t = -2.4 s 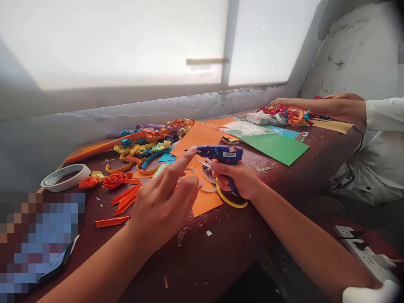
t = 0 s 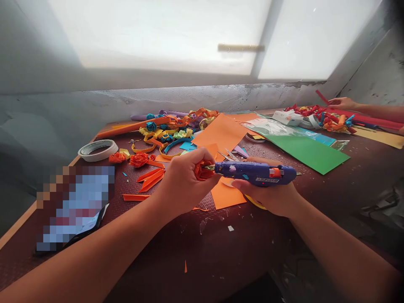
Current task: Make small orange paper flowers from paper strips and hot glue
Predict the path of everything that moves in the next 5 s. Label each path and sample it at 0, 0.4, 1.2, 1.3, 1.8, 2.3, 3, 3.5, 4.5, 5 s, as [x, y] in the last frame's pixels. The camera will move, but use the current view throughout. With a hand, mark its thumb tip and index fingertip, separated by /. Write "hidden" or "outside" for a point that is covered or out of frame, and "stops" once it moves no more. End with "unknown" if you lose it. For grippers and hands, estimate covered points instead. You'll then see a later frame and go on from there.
blue hot glue gun: [256, 173] [259, 177] [259, 178] [260, 178] [260, 179] [259, 184] [266, 177] [254, 154] [238, 121] [237, 127]
orange paper flower: [203, 171] [203, 169] [201, 169] [202, 169] [203, 172] [203, 170] [202, 171] [189, 152] [193, 160] [194, 158]
left hand: [217, 175]/[212, 172] [215, 174]/[212, 173] [217, 174]/[212, 172] [217, 173]/[212, 171] [215, 177]/[213, 175] [213, 177]/[213, 176] [221, 175]/[213, 171] [212, 160]/[200, 152] [213, 165]/[204, 161] [213, 166]/[202, 156]
right hand: [230, 183]/[239, 182] [232, 185]/[244, 186] [235, 188]/[258, 189] [235, 188]/[254, 188] [235, 189]/[257, 188] [238, 191]/[265, 191] [236, 184]/[262, 185] unknown

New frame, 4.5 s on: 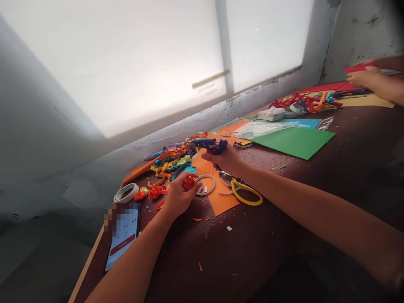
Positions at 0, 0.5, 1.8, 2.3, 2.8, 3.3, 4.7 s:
orange paper flower: [189, 183] [190, 180] [180, 174] [181, 171] hidden hidden [175, 173]
left hand: [204, 182]/[199, 180] [205, 183]/[198, 176] [177, 170]/[187, 169] [181, 169]/[185, 168] unknown

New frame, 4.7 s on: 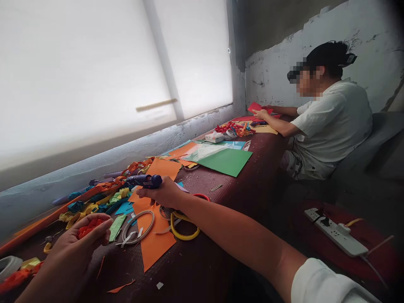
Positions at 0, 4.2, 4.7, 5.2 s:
blue hot glue gun: [146, 181] [144, 219] [151, 219] [156, 213]
orange paper flower: [90, 229] [104, 236] stops
left hand: [115, 221]/[109, 218] [123, 231]/[116, 235] unknown
right hand: [132, 196]/[140, 195] [110, 261]/[133, 251] [128, 250]/[140, 247] [134, 239]/[140, 237]

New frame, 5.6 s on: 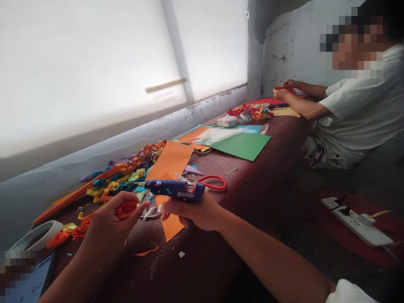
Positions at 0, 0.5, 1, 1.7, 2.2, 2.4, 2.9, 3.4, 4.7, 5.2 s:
blue hot glue gun: [177, 190] [165, 211] [170, 205] [167, 214] [170, 212] [170, 211] [170, 211] [170, 210] [175, 208] [170, 209]
orange paper flower: [126, 210] [124, 215] [117, 213] [123, 219] [125, 220] [124, 220] [122, 218] [124, 220] [129, 223] [124, 221]
left hand: [147, 204]/[138, 205] [141, 211]/[140, 206] [135, 208]/[132, 206] [137, 215]/[135, 212] [137, 216]/[136, 211] [138, 216]/[135, 213] [137, 214]/[133, 213] [137, 215]/[135, 213] [140, 220]/[137, 216] [138, 215]/[134, 214]
right hand: [160, 207]/[163, 213] [153, 245]/[161, 238] [154, 229]/[159, 229] [149, 235]/[158, 228] [151, 228]/[157, 226] [150, 228]/[154, 221] [152, 226]/[155, 221] [152, 227]/[160, 222] [155, 227]/[164, 224] [152, 227]/[151, 211]

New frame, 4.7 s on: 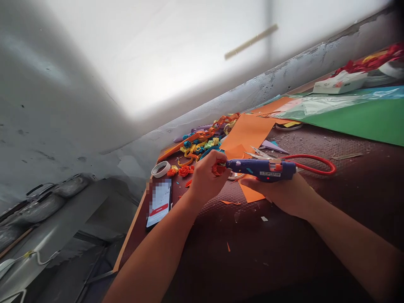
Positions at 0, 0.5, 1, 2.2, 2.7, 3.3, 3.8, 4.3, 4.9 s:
blue hot glue gun: [262, 169] [256, 169] [256, 174] [261, 167] [256, 169] [256, 169] [257, 167] [257, 168] [273, 171]
left hand: [225, 170]/[226, 166] [224, 166]/[224, 163] [229, 166]/[225, 164] [222, 166]/[224, 162] [227, 163]/[224, 162] [224, 166]/[225, 163] [225, 164]/[224, 162] [224, 165]/[223, 162] [227, 166]/[225, 154]
right hand: [241, 179]/[247, 180] [240, 178]/[236, 166] [240, 183]/[238, 177] [242, 176]/[247, 179] [241, 178]/[235, 166] [241, 176]/[236, 168] [241, 176]/[239, 169] [241, 175]/[239, 170] [247, 180]/[258, 183]

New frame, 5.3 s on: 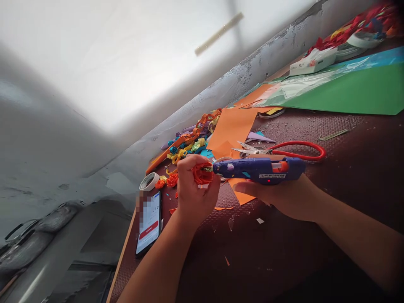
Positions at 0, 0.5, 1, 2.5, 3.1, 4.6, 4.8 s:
right hand: [233, 184]/[247, 185] [233, 180]/[251, 183] [233, 180]/[256, 186] [234, 183]/[248, 186] [232, 186]/[247, 187] [233, 181]/[249, 184] [233, 179]/[251, 182]

